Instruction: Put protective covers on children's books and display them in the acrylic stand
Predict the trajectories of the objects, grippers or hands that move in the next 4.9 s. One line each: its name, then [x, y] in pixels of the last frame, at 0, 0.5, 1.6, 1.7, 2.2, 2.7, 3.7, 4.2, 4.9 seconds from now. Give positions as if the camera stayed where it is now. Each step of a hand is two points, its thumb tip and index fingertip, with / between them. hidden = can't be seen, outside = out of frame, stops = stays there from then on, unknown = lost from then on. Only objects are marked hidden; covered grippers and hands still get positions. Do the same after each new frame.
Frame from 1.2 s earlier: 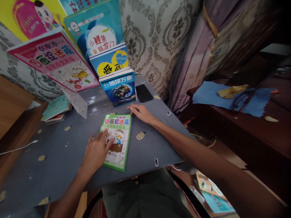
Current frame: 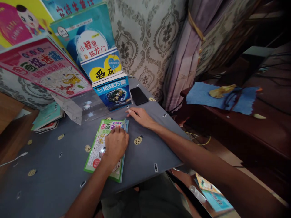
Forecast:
green-bordered picture puzzle book: [108, 148] [108, 148] [110, 145] [110, 145] [109, 146] [103, 145] [113, 145] [105, 146] [86, 152]
left hand: [124, 131]/[122, 134] [125, 132]/[123, 133] [130, 155]/[127, 147] [130, 155]/[128, 148] [126, 154]/[128, 150] [122, 161]/[124, 153] [89, 142]/[88, 140] [76, 135]/[87, 129] [69, 159]/[68, 146]
right hand: [127, 110]/[125, 115] [125, 120]/[125, 123] [109, 126]/[106, 122] [109, 126]/[106, 122] [118, 127]/[113, 128] [112, 152]/[107, 145] [104, 127]/[103, 121] [97, 124]/[101, 121] [95, 144]/[92, 133]

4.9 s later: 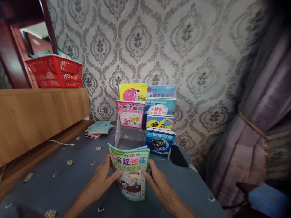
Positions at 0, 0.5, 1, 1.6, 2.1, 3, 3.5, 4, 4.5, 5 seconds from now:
green-bordered picture puzzle book: [130, 174] [129, 172] [130, 147] [129, 136] [130, 106] [129, 107] [129, 107] [131, 114] stops
left hand: [120, 170]/[118, 159] [121, 173]/[112, 153] [124, 149]/[114, 134] [125, 140]/[115, 126] [123, 107]/[118, 102] [121, 108]/[118, 104] [120, 107]/[117, 103] [122, 109]/[120, 107] [120, 103]/[120, 107] [121, 103]/[121, 106]
right hand: [142, 172]/[138, 162] [144, 176]/[140, 166] [142, 150]/[141, 150] [140, 140]/[140, 140] [143, 112]/[143, 112] [141, 110]/[140, 110] [139, 109]/[137, 107] [145, 108]/[145, 104] [145, 107]/[143, 106] [143, 110]/[140, 106]

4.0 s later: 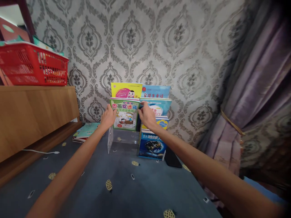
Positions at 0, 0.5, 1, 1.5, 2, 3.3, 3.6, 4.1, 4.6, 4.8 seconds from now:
Journey to the West book with teal back: [85, 130] [85, 130] [85, 130] [85, 130] [85, 130] hidden [88, 130] [88, 129] [87, 135] [84, 141]
left hand: [115, 110]/[112, 108] [113, 104]/[113, 108] [114, 103]/[114, 107] [115, 104]/[114, 107] [115, 106]/[113, 108] unknown
right hand: [139, 109]/[139, 104] [139, 108]/[137, 107] [138, 111]/[135, 107] [138, 110]/[135, 105] [137, 110]/[135, 105] [124, 156]/[118, 154] [123, 182]/[118, 180] stops

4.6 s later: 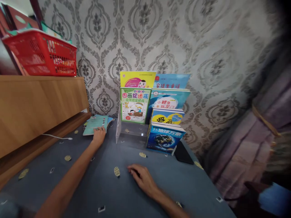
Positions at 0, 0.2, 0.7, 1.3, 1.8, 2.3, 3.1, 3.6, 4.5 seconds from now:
Journey to the West book with teal back: [96, 125] [93, 131] [94, 153] [99, 160] [125, 179] [133, 180] [134, 178] [134, 180] [135, 185]
left hand: [105, 133]/[104, 127] [103, 139]/[102, 133] [106, 162]/[107, 163] [96, 148]/[93, 145] [114, 168]/[109, 165] [122, 171]/[129, 164] [123, 170]/[125, 160] [135, 217]/[135, 191] outside/[138, 197]
right hand: [131, 171]/[126, 171] [130, 171]/[126, 171] [130, 171]/[125, 172] [131, 170]/[125, 169] [132, 174]/[127, 172] [125, 183]/[125, 167] [147, 183]/[149, 167] [147, 184]/[147, 168] [153, 202]/[148, 190]

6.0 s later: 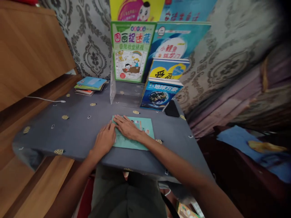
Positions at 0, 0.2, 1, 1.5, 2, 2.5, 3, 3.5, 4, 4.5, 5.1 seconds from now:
Journey to the West book with teal back: [132, 133] [132, 132] [132, 133] [132, 133] [132, 154] [134, 159] [127, 115] [130, 132] [127, 131] [130, 129] [129, 129]
left hand: [114, 130]/[115, 128] [113, 130]/[115, 127] [148, 143]/[150, 133] [146, 157]/[146, 138] [125, 172]/[139, 166] [127, 184]/[134, 171] [111, 93]/[112, 91] [124, 119]/[125, 114] [124, 121]/[123, 115] [147, 124]/[142, 115] [148, 121]/[143, 118]
right hand: [116, 126]/[112, 119] [124, 128]/[121, 120] [150, 124]/[143, 118] [148, 130]/[144, 123] [154, 183]/[149, 168] [151, 160]/[144, 150] [141, 127]/[140, 128] [151, 130]/[151, 134] [149, 126]/[143, 125] [151, 114]/[147, 109] [152, 114]/[148, 108]

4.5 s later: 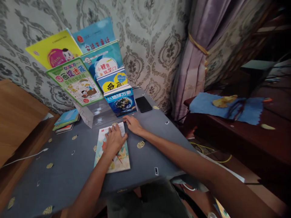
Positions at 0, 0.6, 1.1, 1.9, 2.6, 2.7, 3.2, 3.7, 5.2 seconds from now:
Journey to the West book with teal back: [112, 147] [110, 148] [102, 144] [102, 144] [101, 144] [101, 143] [102, 147] stops
left hand: [125, 133]/[118, 127] [124, 130]/[121, 129] [121, 137]/[120, 135] [120, 135]/[120, 133] [121, 139]/[120, 133] [119, 142]/[119, 136] [100, 163]/[100, 155] [105, 172]/[104, 157] [96, 153]/[98, 146]
right hand: [126, 121]/[121, 119] [127, 121]/[121, 117] [127, 126]/[121, 123] [126, 126]/[121, 122] [123, 134]/[121, 134] [123, 137]/[120, 136] [123, 129]/[120, 133] [121, 128]/[117, 130] [103, 176]/[101, 179]

